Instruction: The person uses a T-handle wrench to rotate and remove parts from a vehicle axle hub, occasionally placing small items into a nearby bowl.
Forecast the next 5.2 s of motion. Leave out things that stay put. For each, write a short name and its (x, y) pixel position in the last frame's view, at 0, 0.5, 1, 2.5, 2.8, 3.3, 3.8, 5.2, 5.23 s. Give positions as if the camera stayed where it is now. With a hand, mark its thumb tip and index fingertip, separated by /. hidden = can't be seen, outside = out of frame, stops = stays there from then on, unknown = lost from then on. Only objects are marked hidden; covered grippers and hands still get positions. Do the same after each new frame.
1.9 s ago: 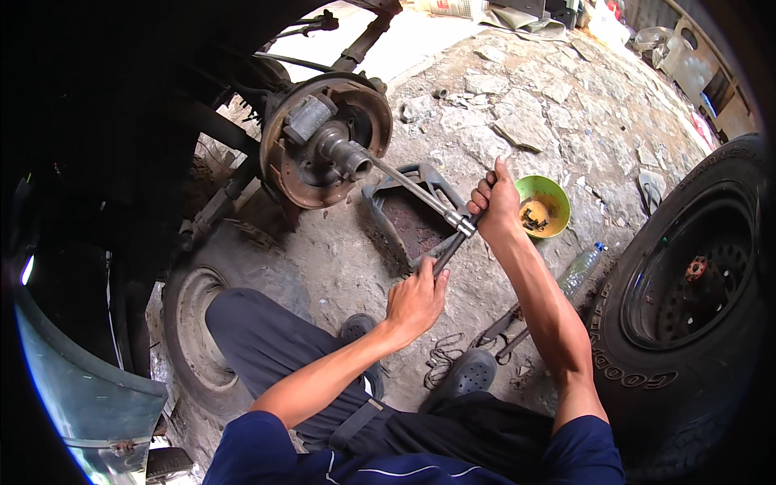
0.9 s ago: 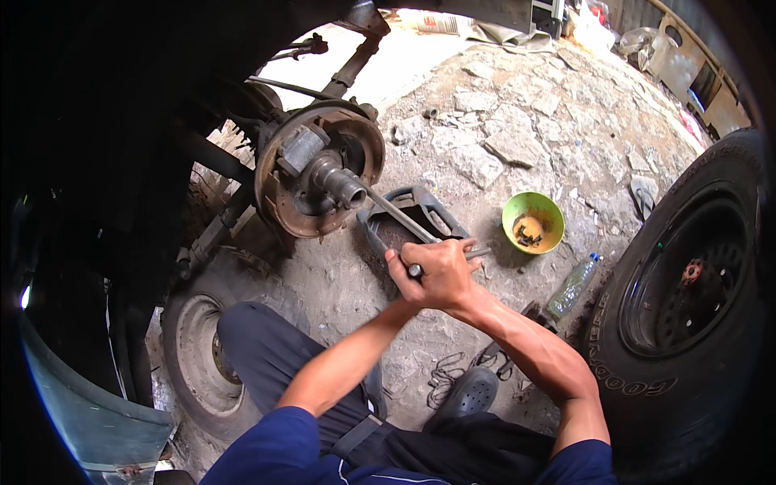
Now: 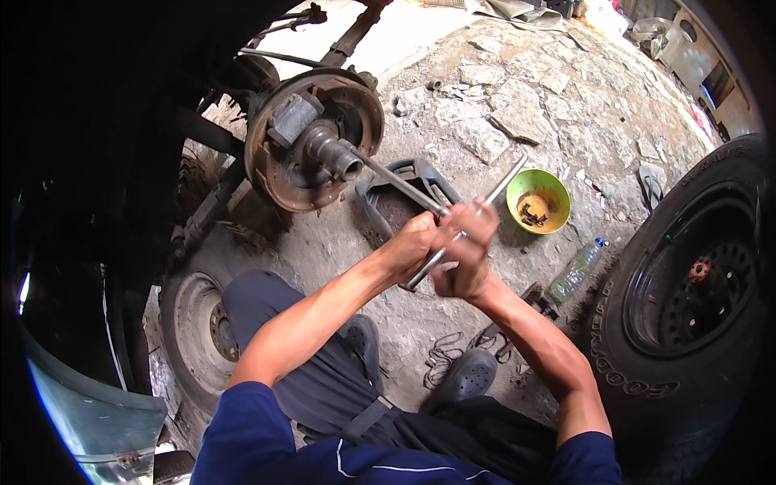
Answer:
metal T-handle socket wrench: (441, 211) (445, 221) (448, 219) (437, 245) (438, 242) (449, 245) (438, 242) (394, 285) (394, 285)
left hand: (459, 226)/(467, 221) (456, 233)/(461, 222) (465, 227)/(467, 219) (442, 202)/(461, 236) (442, 200)/(464, 228) (474, 238)/(448, 229) (464, 247)/(446, 236) (394, 310)/(389, 302) (395, 309)/(390, 301)
right hand: (432, 255)/(443, 235) (526, 149)/(513, 151) (511, 162)/(494, 173) (426, 297)/(431, 289) (431, 295)/(435, 288) (429, 290)/(433, 270) (435, 334)/(439, 333) (340, 148)/(351, 146) (340, 147)/(350, 144)

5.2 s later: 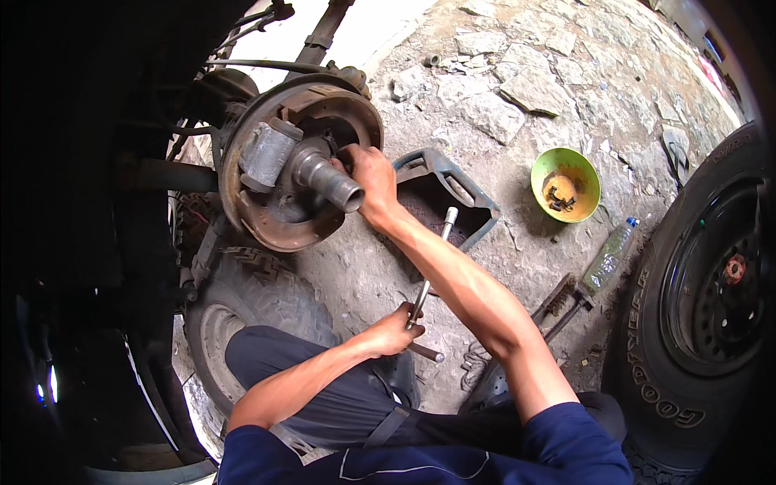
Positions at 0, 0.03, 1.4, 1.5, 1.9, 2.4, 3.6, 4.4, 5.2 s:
metal T-handle socket wrench: (421, 301) (421, 300) (434, 275) (435, 268) (441, 244) (450, 236) (446, 238) (467, 238) (459, 245)
left hand: (425, 329)/(418, 318) (425, 328)/(418, 317) (466, 286)/(454, 278) (465, 275)/(456, 270) (478, 243)/(470, 243) (470, 235)/(467, 220) (450, 218)/(452, 238) (457, 199)/(455, 227) (460, 203)/(446, 220)
right hand: (338, 164)/(350, 158) (337, 163)/(348, 156) (390, 224)/(382, 219) (387, 218)/(381, 215) (385, 192)/(392, 217) (500, 193)/(509, 220) (475, 245)/(475, 216) (405, 374)/(420, 363) (441, 326)/(438, 319)

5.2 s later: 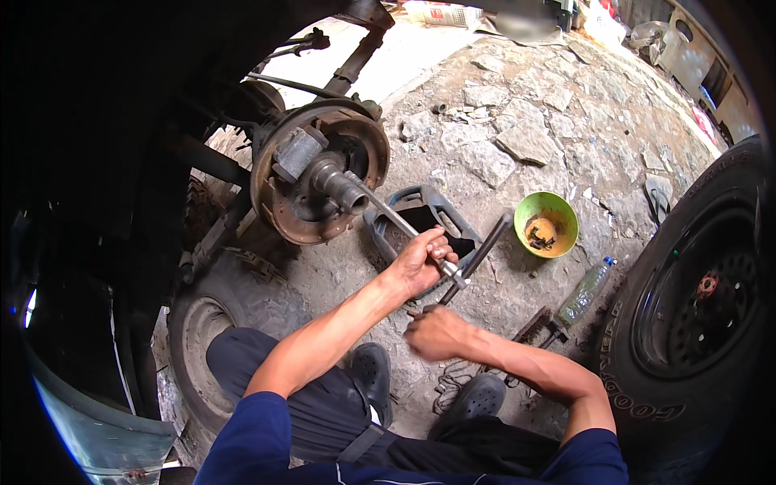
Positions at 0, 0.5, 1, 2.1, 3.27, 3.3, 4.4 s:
left hand: (445, 224)/(432, 236) (442, 218)/(433, 228) (440, 220)/(427, 230) (436, 213)/(422, 227) (428, 210)/(416, 223) stops
right hand: (419, 337)/(416, 331) (514, 190)/(512, 161) (412, 336)/(421, 324) (425, 308)/(427, 301) (517, 196)/(511, 161) (510, 200)/(497, 166) (405, 351)/(389, 348)

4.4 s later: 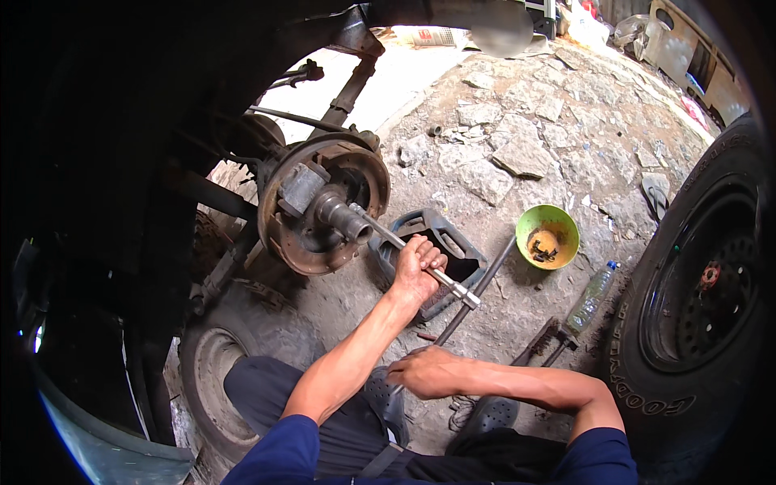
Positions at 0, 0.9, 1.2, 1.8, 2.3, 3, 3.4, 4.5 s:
left hand: (426, 234)/(418, 244) (425, 228)/(421, 229) (425, 229)/(421, 229) (424, 233)/(420, 233) (424, 229)/(420, 231) (425, 228)/(420, 231) (419, 230)/(415, 233) (422, 222)/(414, 239)
right hand: (418, 371)/(402, 369) (437, 379)/(435, 377) (525, 246)/(498, 250) (415, 348)/(417, 325) (546, 219)/(497, 204) (509, 233)/(509, 204) (434, 382)/(392, 363) (487, 277)/(476, 259)

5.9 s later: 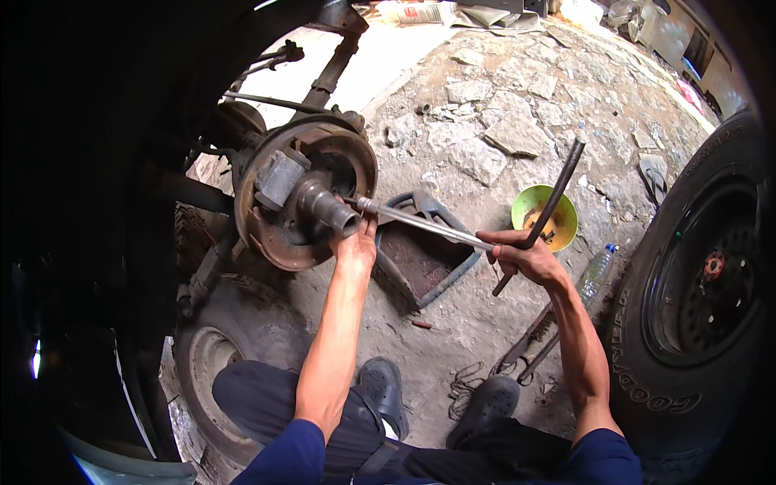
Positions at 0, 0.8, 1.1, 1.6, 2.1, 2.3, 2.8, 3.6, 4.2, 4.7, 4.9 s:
metal T-handle socket wrench: (475, 241) (507, 229) (501, 225) (494, 223) (493, 225) (492, 222) (492, 221) (497, 264) (504, 291) (506, 294) (513, 305)
small metal bolt: (349, 201) hidden hidden hidden hidden hidden hidden (522, 193) hidden hidden hidden
left hand: (336, 201)/(349, 199) (344, 222)/(333, 222) (342, 210)/(333, 204) (339, 202)/(326, 213) (337, 203)/(328, 213) (340, 207)/(333, 212) (332, 209)/(321, 217) (506, 197)/(497, 198) (530, 230)/(531, 224) (519, 220)/(517, 221) (482, 239)/(475, 243)
right hand: (493, 251)/(479, 237) (511, 236)/(499, 224) (503, 233)/(492, 221) (500, 234)/(487, 223) (498, 235)/(487, 223) (497, 234)/(486, 222) (498, 233)/(487, 219) (499, 269)/(489, 260) (507, 293)/(495, 286) (513, 293)/(501, 290) (525, 299)/(510, 300)

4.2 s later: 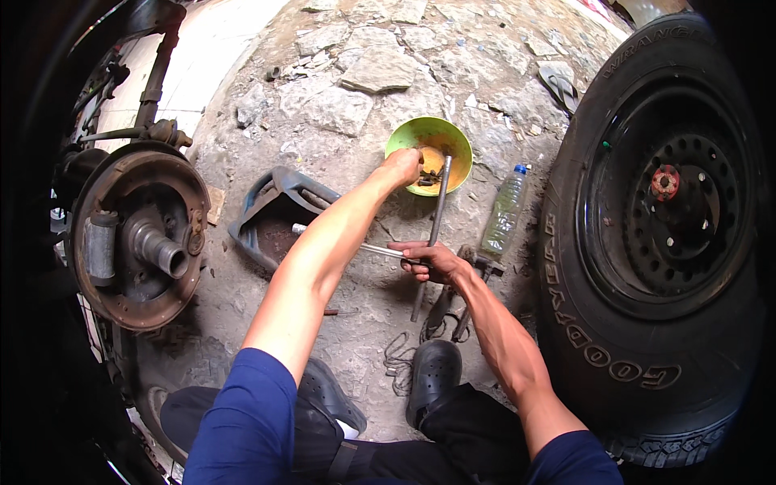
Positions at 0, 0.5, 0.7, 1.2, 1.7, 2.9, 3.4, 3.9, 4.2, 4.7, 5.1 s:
metal T-handle socket wrench: (400, 255) (402, 261) (412, 273) (409, 299) (404, 283) (382, 307) stops
left hand: (418, 171)/(419, 164) (399, 167)/(398, 167) (356, 203)/(352, 209) (289, 327)/(285, 321) (145, 304)/(146, 314) (146, 299)/(118, 301) (142, 295)/(120, 300) (145, 302)/(117, 309) (148, 298)/(127, 310) (151, 288)/(145, 303) (148, 287)/(143, 304)
right hand: (407, 253)/(393, 247) (414, 252)/(401, 250) (430, 254)/(415, 259) (424, 263)/(422, 275) (413, 247)/(435, 251) (154, 175)/(169, 120) (158, 179)/(157, 132) (162, 173)/(159, 122) (160, 187)/(167, 121) (151, 185)/(160, 131) (153, 183)/(159, 131)

